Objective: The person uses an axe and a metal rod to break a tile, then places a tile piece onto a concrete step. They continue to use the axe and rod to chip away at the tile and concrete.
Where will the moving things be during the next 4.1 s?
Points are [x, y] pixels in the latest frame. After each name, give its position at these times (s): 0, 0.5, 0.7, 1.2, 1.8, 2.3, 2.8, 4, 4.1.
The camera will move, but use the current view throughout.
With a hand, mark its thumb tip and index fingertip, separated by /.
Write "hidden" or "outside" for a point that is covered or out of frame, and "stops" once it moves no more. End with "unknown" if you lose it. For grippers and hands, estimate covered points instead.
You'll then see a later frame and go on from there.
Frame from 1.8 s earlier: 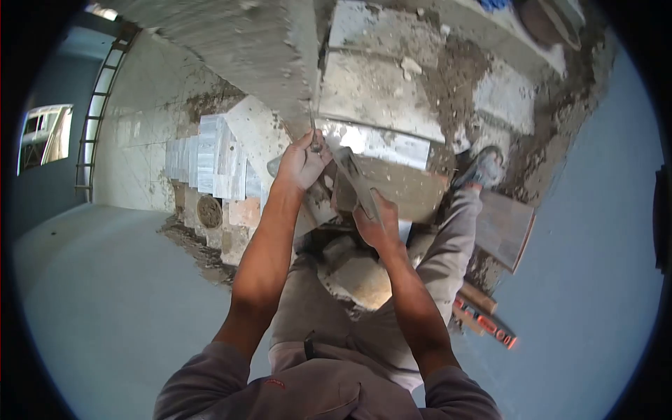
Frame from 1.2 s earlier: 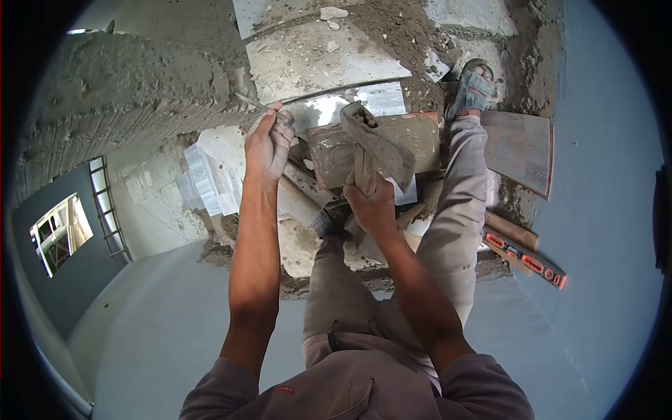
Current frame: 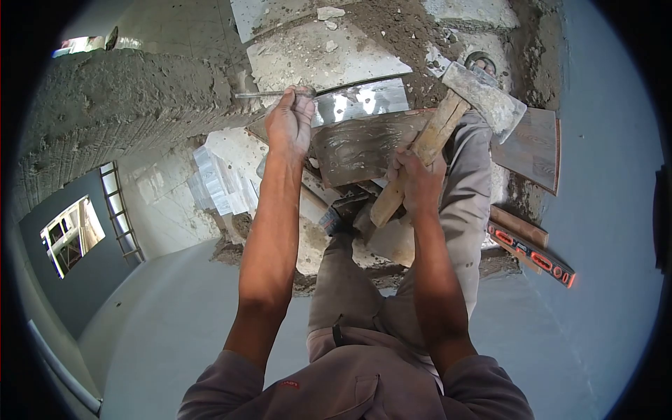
wooden-handled axe: [442, 126] [441, 135] [319, 133] [345, 115] [331, 110] [389, 105] [335, 87] [421, 115] [330, 115]
metal chisel rod: [274, 93] [270, 88] [262, 82] [266, 86] [260, 84] [277, 69] [275, 64] [276, 80] [274, 81]
left hand: [287, 91]/[293, 87] [282, 83]/[289, 81] [270, 78]/[276, 77] [274, 78]/[278, 78] [267, 78]/[271, 75] [293, 65]/[297, 63] [287, 61]/[290, 58] [291, 76]/[295, 76] [290, 77]/[295, 78]
right hand: [403, 151]/[408, 140] [388, 138]/[395, 136] [319, 154]/[324, 150] [329, 150]/[331, 141] [316, 144]/[325, 131] [364, 126]/[367, 123] [346, 99]/[344, 107] [386, 115]/[380, 119] [332, 128]/[332, 129]

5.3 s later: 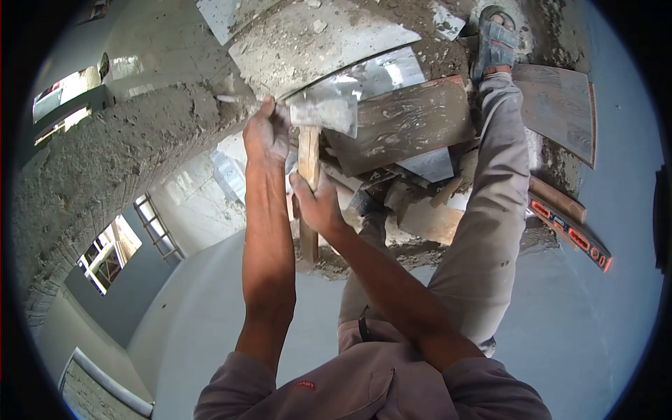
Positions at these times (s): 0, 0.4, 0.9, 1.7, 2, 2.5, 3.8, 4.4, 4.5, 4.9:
wooden-handled axe: [310, 157] [340, 161] [379, 134] [384, 134] [289, 143] [393, 57] [284, 38] outside stops
metal chisel rod: [253, 102] [253, 107] [256, 97] [240, 92] [232, 96] [296, 137] [314, 238] [318, 251] [316, 249] [319, 255]
left hand: [268, 99]/[275, 100] [263, 103]/[268, 104] [272, 97]/[279, 98] [256, 84]/[262, 86] [233, 88]/[239, 90] [319, 159]/[327, 162] [324, 244]/[332, 247] [328, 256]/[335, 257] [329, 254]/[337, 255] [332, 264]/[338, 263]
right hand: [309, 172]/[310, 168] [313, 186]/[312, 182] [351, 162]/[350, 155] [349, 167]/[349, 159] [291, 176]/[299, 164] [378, 87]/[396, 68] [286, 45]/[274, 37] outside [304, 46]/[291, 36] [299, 121]/[290, 117]

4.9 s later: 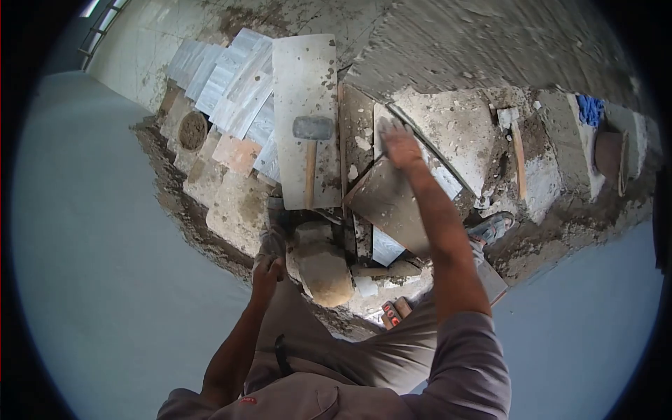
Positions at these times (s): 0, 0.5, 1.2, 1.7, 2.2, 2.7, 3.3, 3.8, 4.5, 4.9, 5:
metal chisel rod: [269, 239] [259, 242] [259, 219] [311, 180] [310, 186] [326, 177] [330, 182] [337, 188] [349, 178] [333, 135] [331, 127]
left hand: [279, 260]/[282, 264] [270, 263]/[273, 267] [268, 247]/[271, 250] [321, 199]/[322, 201] [321, 202]/[322, 203] [337, 191]/[336, 190] [343, 197]/[343, 197] [353, 201]/[351, 200] [363, 194]/[365, 193] [349, 162]/[350, 167] [348, 152]/[349, 158]
right hand: [388, 141]/[384, 127] [366, 144]/[362, 131] [480, 183]/[488, 170] [422, 193]/[424, 181] [455, 216]/[455, 213] [443, 247]/[435, 249] [443, 245]/[437, 244] [441, 249]/[436, 249] [442, 258]/[439, 255] [449, 261]/[448, 260] [453, 252]/[452, 251]

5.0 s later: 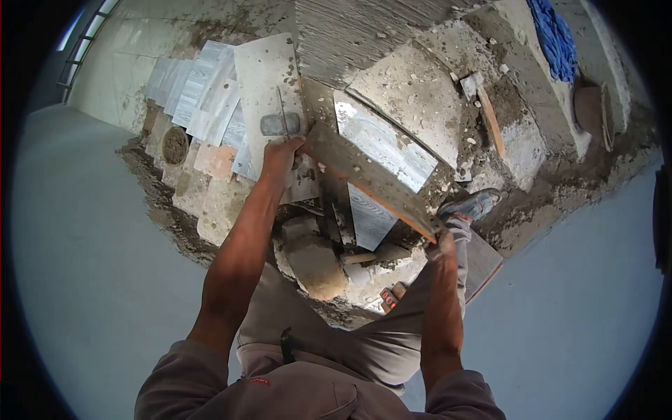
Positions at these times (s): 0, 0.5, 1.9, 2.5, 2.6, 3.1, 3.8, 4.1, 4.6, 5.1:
metal chisel rod: [284, 118] [276, 77] [302, 81] [316, 87] [318, 86] [267, 134] [206, 231] [213, 231] [245, 217] [313, 216]
mortar-backed rectangular tile: [369, 181] [375, 132] [396, 137] [402, 134] [404, 132] [400, 128] [400, 126] [402, 125] [406, 131] [419, 136]
left hand: [303, 139]/[305, 144] [295, 85]/[300, 87] [327, 89]/[328, 93] [337, 83]/[337, 88] [337, 83]/[339, 89] [289, 148]/[293, 153] [222, 240]/[225, 242] [228, 242]/[232, 243] [258, 237]/[258, 239] [317, 237]/[313, 244]
right hand: [435, 227]/[433, 226] [445, 179]/[444, 181] [458, 184]/[458, 185] [470, 179]/[463, 180] [474, 179]/[466, 179] [476, 180]/[465, 179] [474, 178]/[468, 178] [478, 172]/[469, 176] stops

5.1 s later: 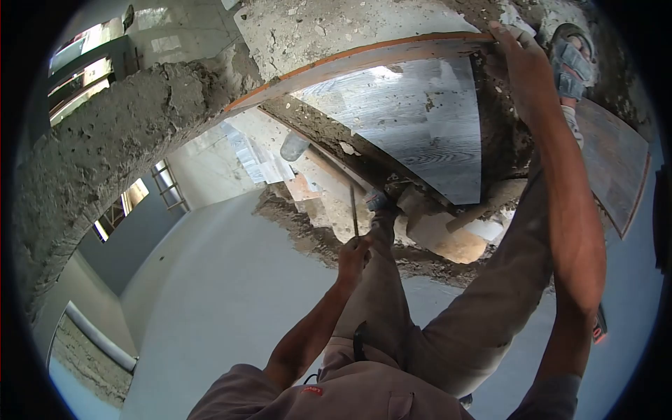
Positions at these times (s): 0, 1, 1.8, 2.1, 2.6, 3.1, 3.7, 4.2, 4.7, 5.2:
wooden-handled axe: outside outside hidden [571, 188] [406, 166] [299, 187] [302, 184] [352, 196] [351, 178] [412, 161]
metal chisel rod: [355, 218] [307, 217] [222, 129] [231, 120] [230, 107] [232, 109] [231, 114] [236, 101] [222, 123] [234, 103]
left hand: [368, 238]/[371, 245] [313, 238]/[325, 230] [217, 125]/[228, 118] [224, 113]/[239, 105] [225, 98]/[239, 94] [235, 103]/[242, 98] [226, 104]/[232, 103] [231, 95]/[237, 93] [221, 114]/[232, 111] [233, 99]/[247, 94]

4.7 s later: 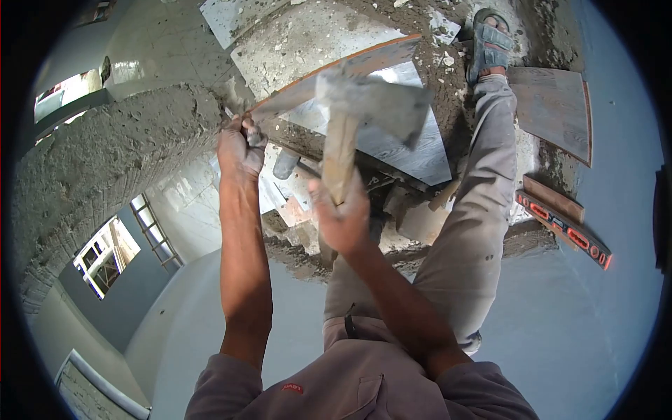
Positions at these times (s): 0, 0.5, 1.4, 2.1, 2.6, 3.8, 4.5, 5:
wooden-handled axe: [341, 145] [380, 123] [354, 34] [290, 13] outside [394, 13] [401, 14] [397, 25]
metal chisel rod: [240, 124] [253, 104] [237, 69] [226, 62] [227, 62] [251, 76] [274, 50] [245, 75]
left hand: [239, 117]/[248, 115] [252, 102]/[263, 97] [232, 66]/[232, 56] [217, 70]/[220, 54] [222, 57]/[218, 46] [247, 70]/[251, 60] [285, 48]/[293, 45] [239, 72]/[244, 68]
right hand: [313, 185]/[328, 170] [352, 165]/[364, 152] [349, 59]/[365, 57] [282, 41]/[304, 31] [326, 21]/[342, 5] [399, 47]/[414, 62] [408, 47]/[422, 57] [400, 62]/[414, 58]

